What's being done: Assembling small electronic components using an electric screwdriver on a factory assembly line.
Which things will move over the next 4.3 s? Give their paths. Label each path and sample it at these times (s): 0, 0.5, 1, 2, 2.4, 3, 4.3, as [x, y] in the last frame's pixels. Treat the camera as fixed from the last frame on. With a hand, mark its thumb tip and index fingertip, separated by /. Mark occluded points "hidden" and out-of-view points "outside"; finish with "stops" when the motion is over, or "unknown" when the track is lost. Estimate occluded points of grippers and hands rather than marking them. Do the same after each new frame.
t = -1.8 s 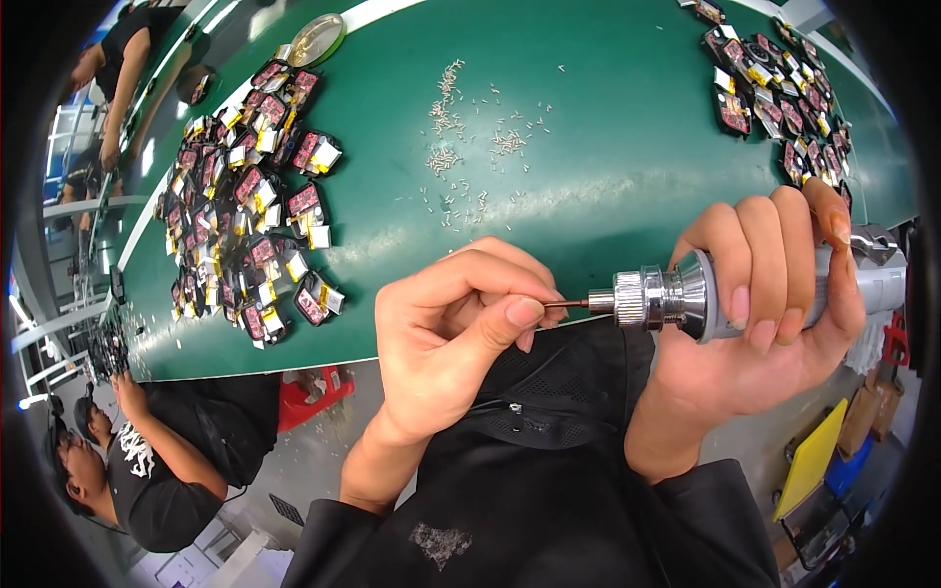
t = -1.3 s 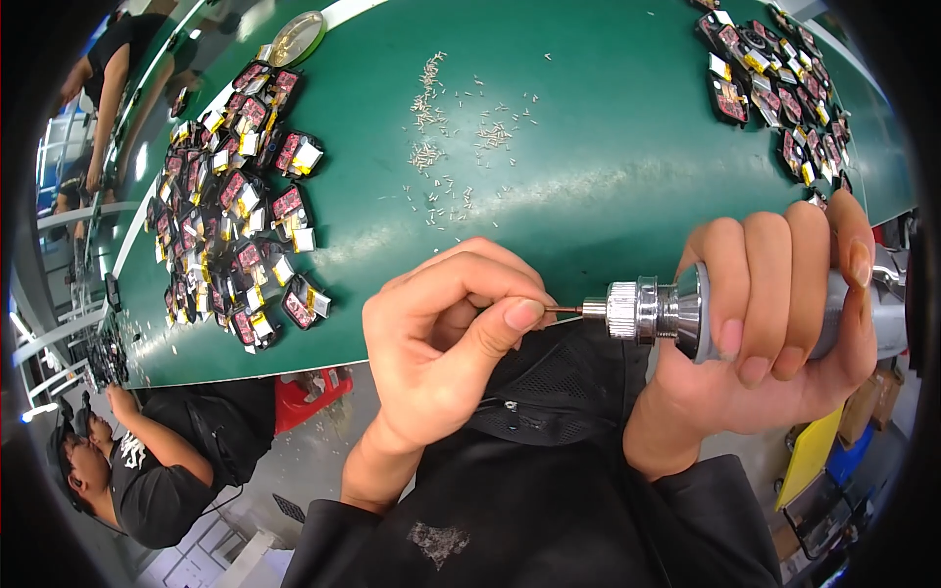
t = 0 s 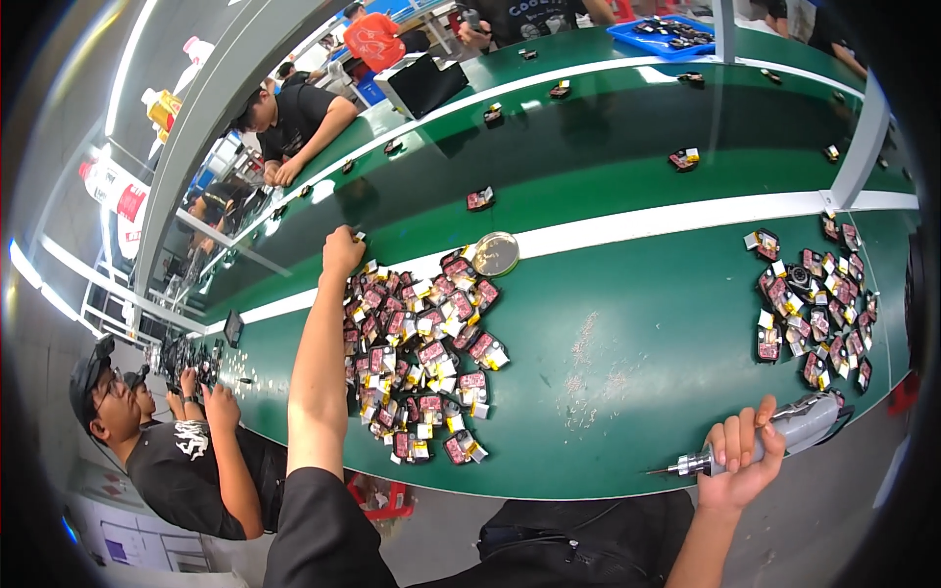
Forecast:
grey electric screwdriver: [765, 440] [758, 443] [719, 488] [728, 485] [761, 494] [755, 436] [787, 424]
black housing with red circuit board: [357, 235] [652, 422] [677, 450] [687, 451] [691, 455] [688, 456] [394, 343]
tiny silver screw: [648, 472] [642, 481] hidden hidden hidden [688, 439] hidden
left hand: [359, 240]/[350, 235] [620, 428]/[663, 404] [643, 457]/[673, 436] [650, 479]/[676, 444] [648, 476]/[676, 444] [645, 478]/[673, 443] [392, 359]/[383, 329]
right hand: [771, 421]/[765, 418] [767, 436]/[760, 432] [706, 488]/[699, 483] [693, 496]/[685, 490] [763, 512]/[761, 507] [801, 421]/[786, 416] [807, 395]/[801, 392]

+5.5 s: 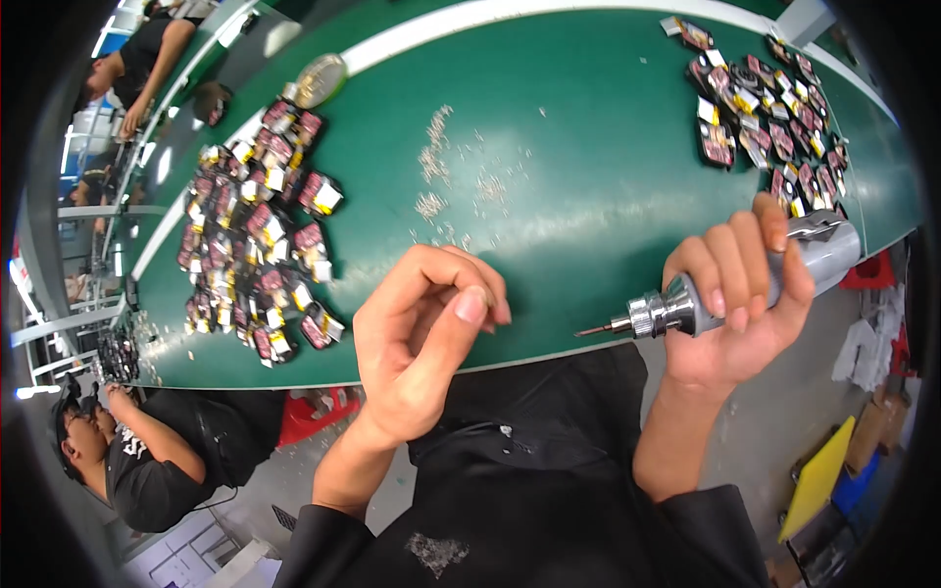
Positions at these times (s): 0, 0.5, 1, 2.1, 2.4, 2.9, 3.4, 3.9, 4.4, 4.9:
grey electric screwdriver: [735, 282] [713, 323] [712, 313] [749, 282] [739, 273] [744, 271] [743, 331] [690, 362] [749, 349] [738, 288]
black housing with red circuit board: hidden hidden hidden [186, 146] [206, 135] [211, 106] [319, 138] [620, 289] [619, 314] [618, 315]
tiny silver screw: hidden [530, 357] [532, 351] [606, 295] [589, 308] [590, 311] [578, 374] [590, 378] [603, 382] [621, 301]
left hand: [472, 291]/[475, 293] [516, 351]/[530, 356] [523, 349]/[528, 350] [195, 151]/[180, 145] [216, 137]/[201, 142] [219, 111]/[217, 98] [558, 294]/[606, 250] [572, 315]/[606, 280] [564, 325]/[604, 291] [560, 324]/[594, 296]
right hand: [797, 241]/[787, 242] [814, 277]/[798, 272] [801, 272]/[789, 266] [776, 245]/[770, 248] [759, 240]/[749, 248] [755, 243]/[743, 249] [754, 316]/[744, 313] [655, 353]/[650, 346] [789, 348]/[782, 333] [817, 246]/[789, 233]

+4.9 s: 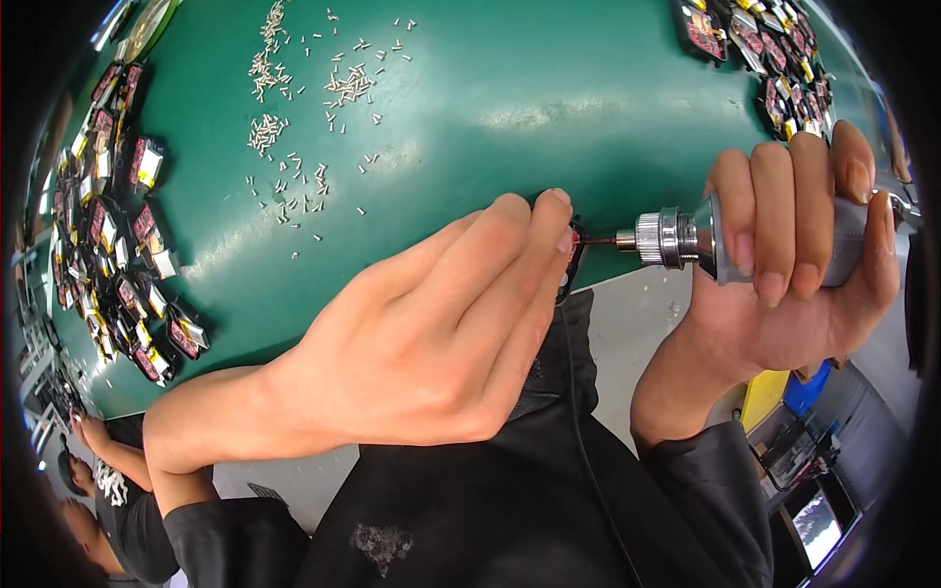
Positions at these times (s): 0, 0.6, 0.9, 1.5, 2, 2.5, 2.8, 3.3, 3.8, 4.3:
grey electric screwdriver: [772, 240] [786, 286] [817, 316] [757, 178] [754, 196] [757, 210] [771, 266] [746, 336] [743, 329] [734, 214]
black housing with red circuit board: [569, 256] [576, 241] [375, 192] [96, 180] hidden hidden hidden hidden hidden hidden
tiny silver screw: hidden hidden hidden hidden hidden [250, 142] [361, 236] [427, 361] [466, 321] [506, 260]
left hand: [481, 271]/[531, 230] [493, 269]/[541, 223] [488, 323]/[530, 264] [129, 221]/[103, 181] [251, 127]/[248, 111] [235, 154]/[228, 142] [328, 247]/[327, 232] [407, 356]/[420, 349] [435, 319]/[435, 312] unknown
right hand: [888, 220]/[860, 187] [884, 260]/[847, 270] [848, 347]/[845, 256] [829, 167]/[791, 124] [811, 158]/[795, 148] [816, 175]/[797, 165] [856, 226]/[860, 212] [906, 312]/[904, 280] [903, 314]/[895, 279] [786, 179]/[766, 162]

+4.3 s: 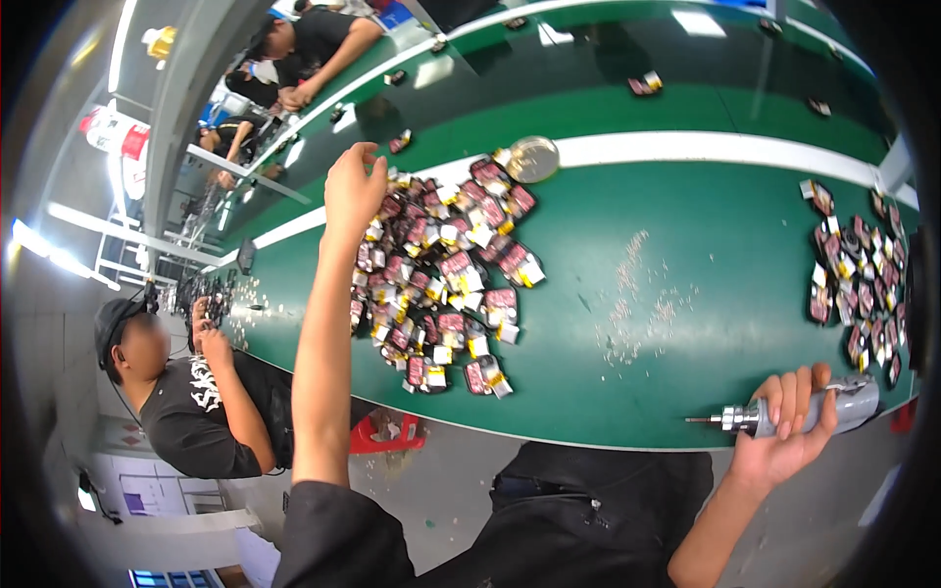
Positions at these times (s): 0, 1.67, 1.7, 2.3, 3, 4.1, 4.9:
grey electric screwdriver: [801, 410] [768, 456] [769, 457] [764, 458] [824, 440] [813, 401] [813, 418]
black housing with red circuit board: [400, 141] [726, 371] [727, 370] [733, 405] [730, 423] hidden hidden
tiny silver screw: [687, 420] [660, 490] [660, 490] [656, 479] [746, 435] hidden hidden
left hand: [383, 158]/[370, 147] [703, 380]/[738, 358] [705, 378]/[739, 357] [705, 417]/[733, 396] [684, 431]/[724, 404] [692, 450]/[719, 410] [583, 300]/[596, 282]
right hand: [833, 387]/[824, 379] [779, 456]/[766, 453] [776, 457]/[763, 454] [757, 456]/[746, 450] [881, 429]/[871, 416] [846, 384]/[834, 388] [829, 404]/[818, 401]

